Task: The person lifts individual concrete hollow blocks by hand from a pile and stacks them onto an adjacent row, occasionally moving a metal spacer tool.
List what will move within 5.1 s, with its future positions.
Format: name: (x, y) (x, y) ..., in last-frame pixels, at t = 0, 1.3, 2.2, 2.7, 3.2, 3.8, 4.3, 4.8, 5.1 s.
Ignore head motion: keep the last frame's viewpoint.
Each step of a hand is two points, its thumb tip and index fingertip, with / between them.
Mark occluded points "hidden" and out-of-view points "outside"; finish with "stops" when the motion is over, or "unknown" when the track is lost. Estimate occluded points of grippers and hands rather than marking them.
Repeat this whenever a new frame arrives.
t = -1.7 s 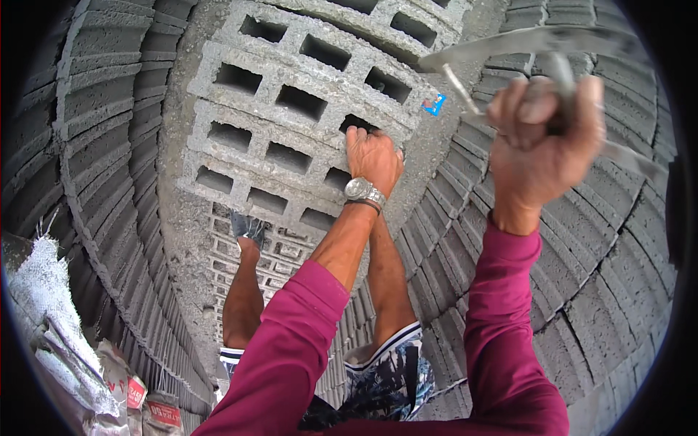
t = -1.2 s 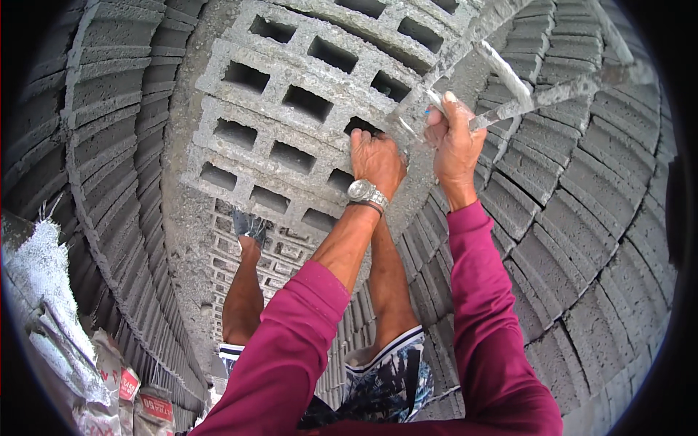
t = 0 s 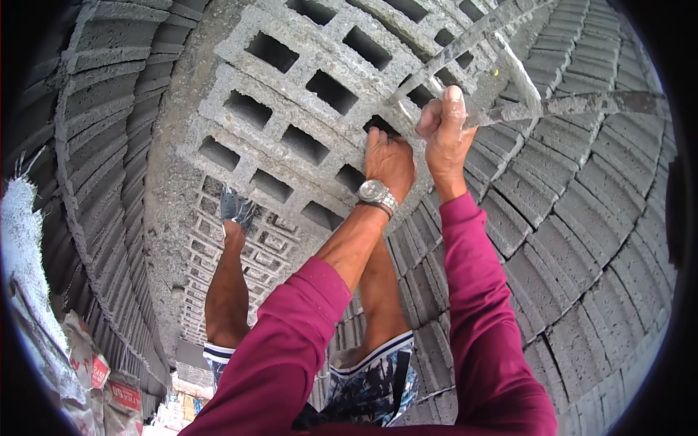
white metal ladder-shaped spacer frame: (540, 65) (491, 152) (477, 151) (506, 161) (524, 152) (515, 134) (519, 136) (571, 126) (619, 64)
gray concrete hollow block: (330, 93) (333, 105) (347, 108) (347, 99) stops
gray concrete hollow block: (368, 48) (368, 48) (368, 48) (357, 64) (355, 56) (349, 53) (370, 47) stops
gray concrete hollow block: (406, 9) (406, 9) (406, 9) (406, 9) (406, 9) (406, 9) (384, 9) (379, 15) (385, 14)
left hand: (413, 161)/(399, 154) (381, 161)/(353, 161) (387, 165)/(362, 164) (431, 134)/(399, 110) (422, 113)/(405, 110) (423, 124)/(398, 113) (455, 81)/(434, 73) (447, 91)/(431, 81) (460, 92)/(445, 82)
right hand: (445, 94)/(428, 118) (474, 158)/(450, 167) (465, 150)/(446, 155) (480, 158)/(461, 164) (518, 135)/(505, 131) (491, 132)/(474, 138) (491, 136)/(472, 144) (544, 112)/(526, 113) unknown

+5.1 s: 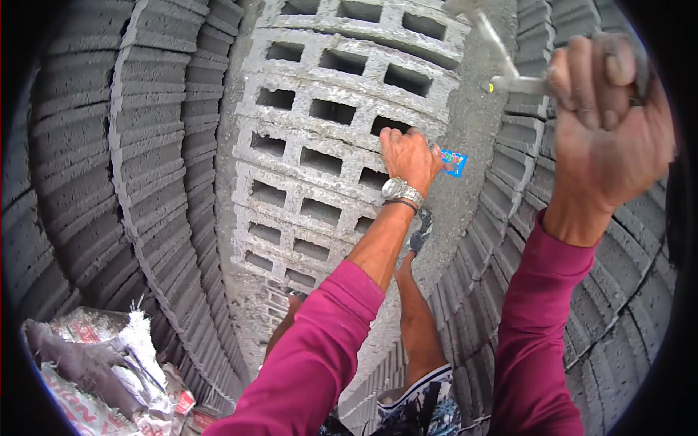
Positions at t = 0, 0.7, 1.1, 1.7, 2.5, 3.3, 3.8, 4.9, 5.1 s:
white metal ladder-shaped spacer frame: (534, 49) (539, 60) (547, 134) (505, 108) (488, 104) (501, 116) (452, 84) (420, 65) (414, 62)
gray concrete hollow block: (301, 278) (301, 278) (301, 278) (301, 278) (301, 278) (301, 278) (301, 278) (314, 273) (307, 301)
left hand: (435, 148)/(416, 144) (438, 151)/(418, 148) (416, 149)/(390, 158) (419, 149)/(384, 150) (419, 150)/(388, 157) (424, 154)/(390, 160) (290, 253)/(279, 236) (259, 260)/(248, 260) (251, 305)/(239, 309)

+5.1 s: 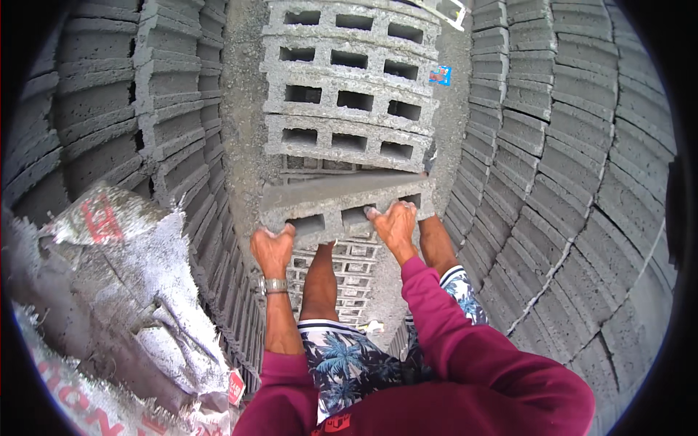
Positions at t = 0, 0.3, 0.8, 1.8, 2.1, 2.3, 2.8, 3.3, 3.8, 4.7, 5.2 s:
gray concrete hollow block: (347, 207) (372, 271) hidden hidden (660, 294) (658, 294) hidden hidden hidden hidden hidden
gray concrete hollow block: (349, 142) (349, 142) (349, 142) (349, 142) (349, 142) (349, 142) (349, 142) (339, 147) (368, 231) hidden hidden
left hand: (289, 226)/(274, 239) (274, 332)/(264, 340) unknown
right hand: (369, 212)/(387, 215) (404, 283)/(430, 272) unknown

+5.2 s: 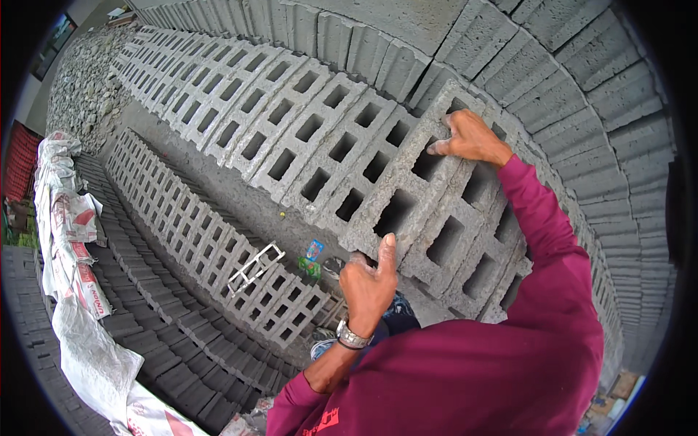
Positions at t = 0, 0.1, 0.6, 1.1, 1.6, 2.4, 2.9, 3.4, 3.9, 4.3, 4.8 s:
gray concrete hollow block: (298, 319) (298, 319) (298, 319) (298, 319) (304, 321) (254, 333) (334, 163) (358, 162) stops
left hand: (392, 241)/(371, 274) (396, 241)/(375, 268) (297, 308)/(295, 306) (289, 347)/(284, 354) (295, 343)/(295, 351) (255, 389)/(267, 410) (303, 220)/(299, 265) (321, 213)/(324, 245) (256, 331)/(265, 332) (268, 348)/(267, 353) (272, 330)/(271, 338)
right hand: (435, 152)/(465, 136) (433, 149)/(464, 136) (419, 141)/(432, 113) (308, 316)/(319, 307) (316, 312)/(324, 305) (266, 323)/(276, 295) (369, 115)/(403, 98) (388, 124)/(416, 109) (271, 253)/(276, 242) (286, 313)/(299, 304) (292, 306)/(303, 299)

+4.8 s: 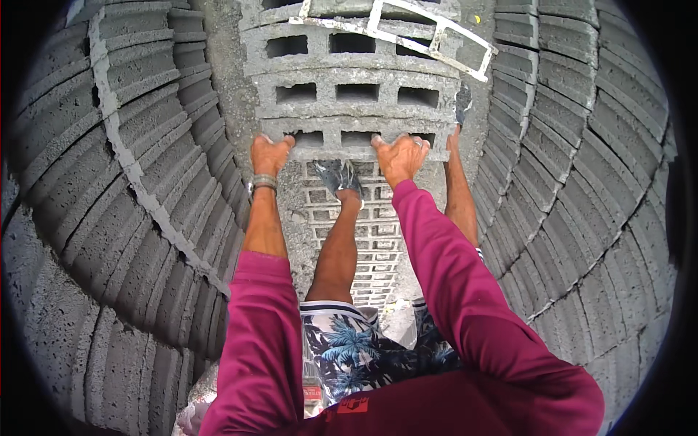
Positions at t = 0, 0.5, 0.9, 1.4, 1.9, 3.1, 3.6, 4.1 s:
gray concrete hollow block: (354, 140) (393, 292) hidden hidden hidden hidden hidden hidden
gray concrete hollow block: (357, 93) (357, 93) (357, 93) (357, 93) (357, 93) (354, 95) (368, 132) outside
left hand: (290, 139)/(273, 146) (282, 322)/(265, 329) unknown
right hand: (372, 139)/(395, 145) (429, 264)/(461, 258) unknown

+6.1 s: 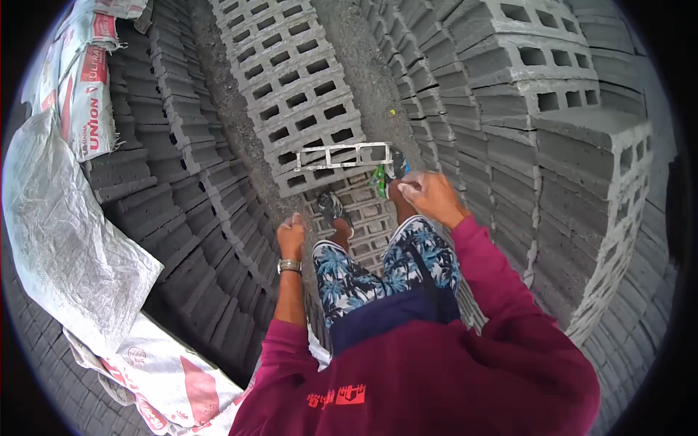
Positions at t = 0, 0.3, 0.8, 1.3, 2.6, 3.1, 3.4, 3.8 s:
white metal ladder-shaped spacer frame: (344, 156) (344, 156) (324, 146) (315, 146) stops
gray concrete hollow block: (323, 172) (323, 172) (323, 172) (322, 182) (329, 226) (336, 203) (334, 185) (322, 184)
left hand: (298, 216)/(303, 222) (291, 199)/(287, 200) (296, 158)/(294, 161) (293, 187)/(276, 199) (296, 263)/(294, 272) (300, 241)/(296, 254) (298, 207)/(293, 217) (290, 197)/(282, 204)
right hand: (405, 190)/(407, 184) (378, 169)/(384, 157) (366, 121)/(373, 118) (330, 178)/(346, 175) (345, 222)/(361, 216) (354, 205)/(372, 202) (346, 186)/(359, 184) (333, 176)/(345, 174)

